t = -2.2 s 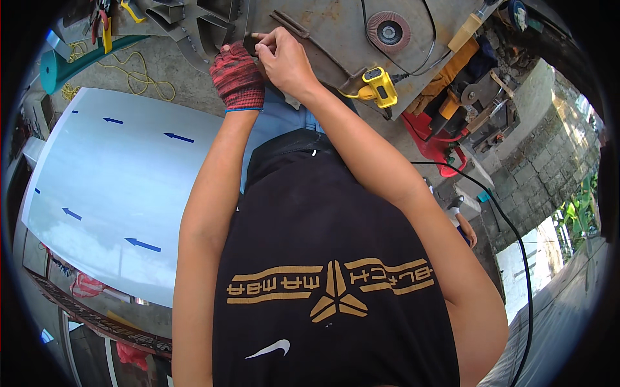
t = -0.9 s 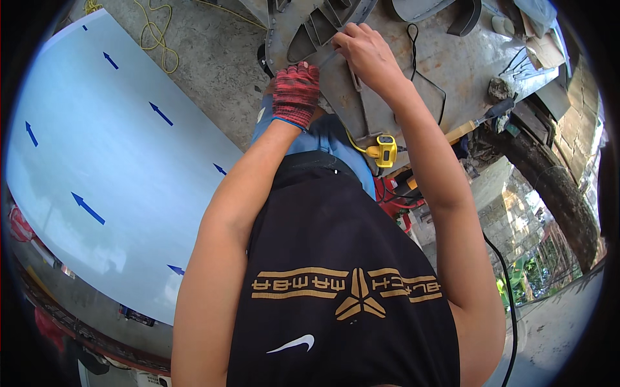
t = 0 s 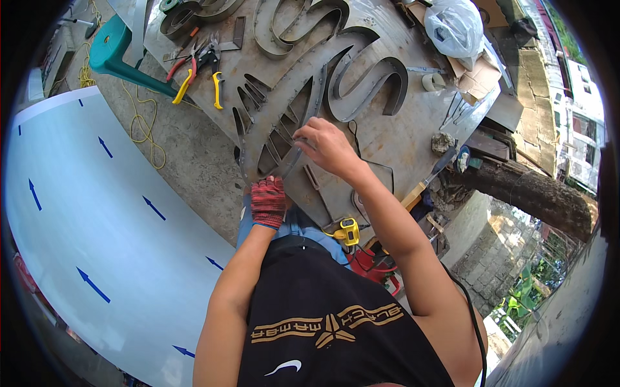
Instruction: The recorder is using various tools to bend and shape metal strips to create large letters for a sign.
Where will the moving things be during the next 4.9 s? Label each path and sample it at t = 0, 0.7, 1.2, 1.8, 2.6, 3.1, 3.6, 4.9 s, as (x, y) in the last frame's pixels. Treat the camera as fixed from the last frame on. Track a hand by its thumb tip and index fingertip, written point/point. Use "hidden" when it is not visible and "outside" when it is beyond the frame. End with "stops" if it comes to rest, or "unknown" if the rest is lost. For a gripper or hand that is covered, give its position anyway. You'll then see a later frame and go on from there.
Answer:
large looped sheet-metal letter: (283, 111) (289, 114) (283, 117) (281, 127) (282, 128) (283, 128) (282, 129) (281, 112)
right hand: (305, 140)/(305, 134) (380, 29)/(380, 25) (377, 24)/(381, 23) (300, 158)/(299, 153) (308, 161)/(295, 157) (304, 164)/(294, 159) (309, 158)/(299, 153) (406, 152)/(404, 146)

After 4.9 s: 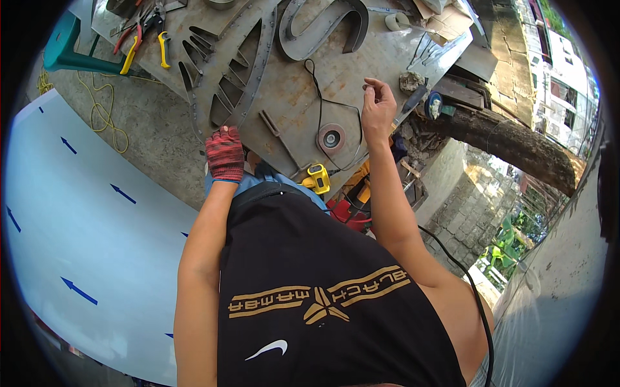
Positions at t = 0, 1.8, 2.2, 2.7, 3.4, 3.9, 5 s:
thin flat metal stick: hidden (397, 36) (400, 34) (395, 25) (240, 103) (241, 105) hidden
left hand: (232, 139)/(232, 129) (228, 144)/(229, 135) (229, 142)/(230, 132) (234, 140)/(233, 131) (246, 145)/(239, 124) (248, 153)/(240, 123) (248, 152)/(239, 124)
right hand: (371, 87)/(368, 81) (400, 31)/(402, 36) (402, 30)/(402, 35) (406, 21)/(401, 22) (240, 99)/(234, 100) (242, 102)/(235, 103) unknown

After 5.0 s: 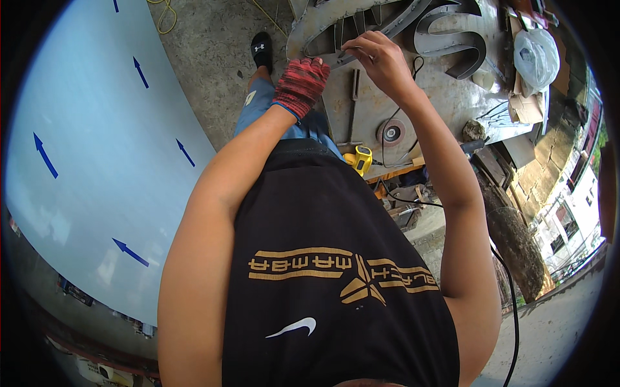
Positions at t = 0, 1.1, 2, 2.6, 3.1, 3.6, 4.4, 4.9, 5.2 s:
large looped sheet-metal letter: (351, 19) (349, 13) (345, 9) (362, 6) outside (359, 4) (350, 15) (354, 19) (352, 20)
long hatchet-head soldering iron: hidden hidden hidden (414, 220) (414, 220) (438, 237) (432, 55) (403, 44) (397, 42)
left hand: (310, 96)/(322, 66) (305, 77)/(308, 67) (302, 69)/(308, 58) (306, 62)/(309, 56) (297, 56)/(300, 45) (301, 59)/(305, 52) (312, 74)/(315, 63) stops

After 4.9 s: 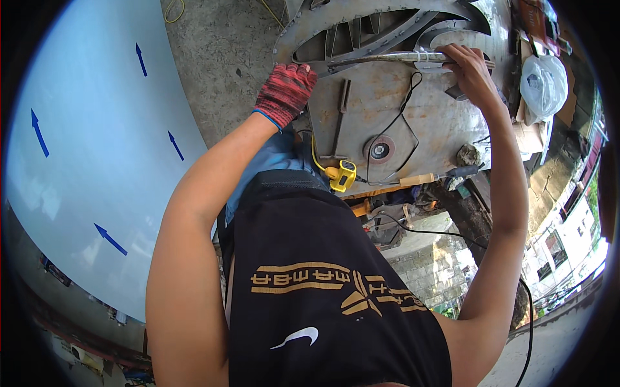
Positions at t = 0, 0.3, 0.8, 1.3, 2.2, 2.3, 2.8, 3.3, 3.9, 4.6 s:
long hatchet-head soldering iron: (402, 57) (396, 55) (395, 53) (396, 51) (393, 54) (394, 53) (394, 55) (391, 51) stops
right hand: (449, 63)/(442, 49) (443, 59)/(436, 45) (442, 55)/(435, 43) (443, 50)/(434, 40) (446, 60)/(441, 52) (446, 56)/(439, 47) (447, 59)/(437, 48) (449, 54)/(432, 43) (441, 52)/(433, 43) (442, 49)/(430, 40)

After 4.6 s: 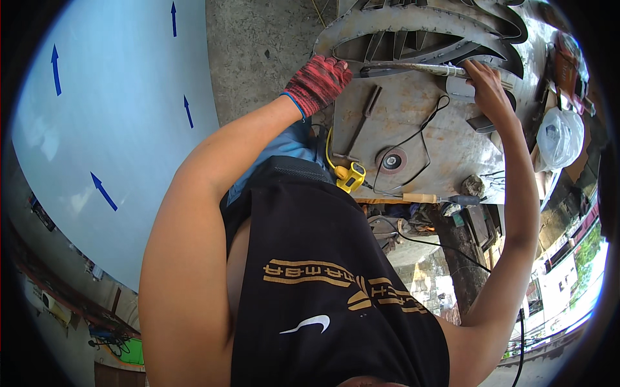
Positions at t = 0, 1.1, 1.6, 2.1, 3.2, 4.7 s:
large looped sheet-metal letter: hidden (402, 34) (402, 34) (404, 35) (389, 37) (403, 27)
long hatchet-head soldering iron: (426, 69) (427, 65) (428, 64) (430, 67) (511, 164) (387, 291)
right hand: (474, 80)/(466, 69) (474, 78)/(464, 62) (475, 75)/(465, 63) (473, 79)/(467, 67) (491, 195)/(499, 189) (367, 264)/(367, 263)

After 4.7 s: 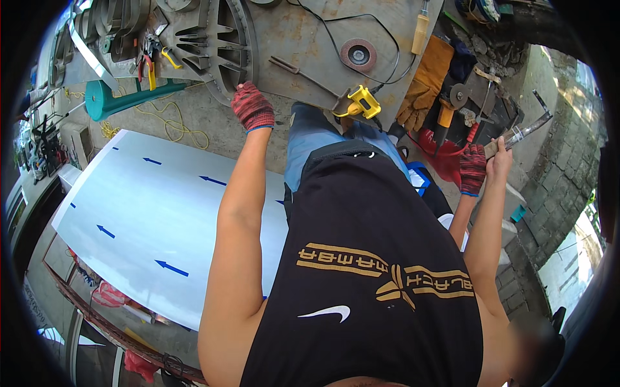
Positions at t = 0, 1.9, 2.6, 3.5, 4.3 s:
long hatchet-head soldering iron: (523, 133) (477, 124) stops
short dark metal piece: hidden (442, 104) (442, 107) (431, 110) (354, 149)
left hand: (253, 91)/(247, 84) (253, 89)/(251, 84) (254, 92)/(251, 84) (248, 125)/(233, 121) (222, 135)/(218, 131)
right hand: (501, 136)/(501, 135) (448, 108)/(447, 101) (446, 111)/(444, 105) (435, 112)/(434, 105) (362, 155)/(360, 147)

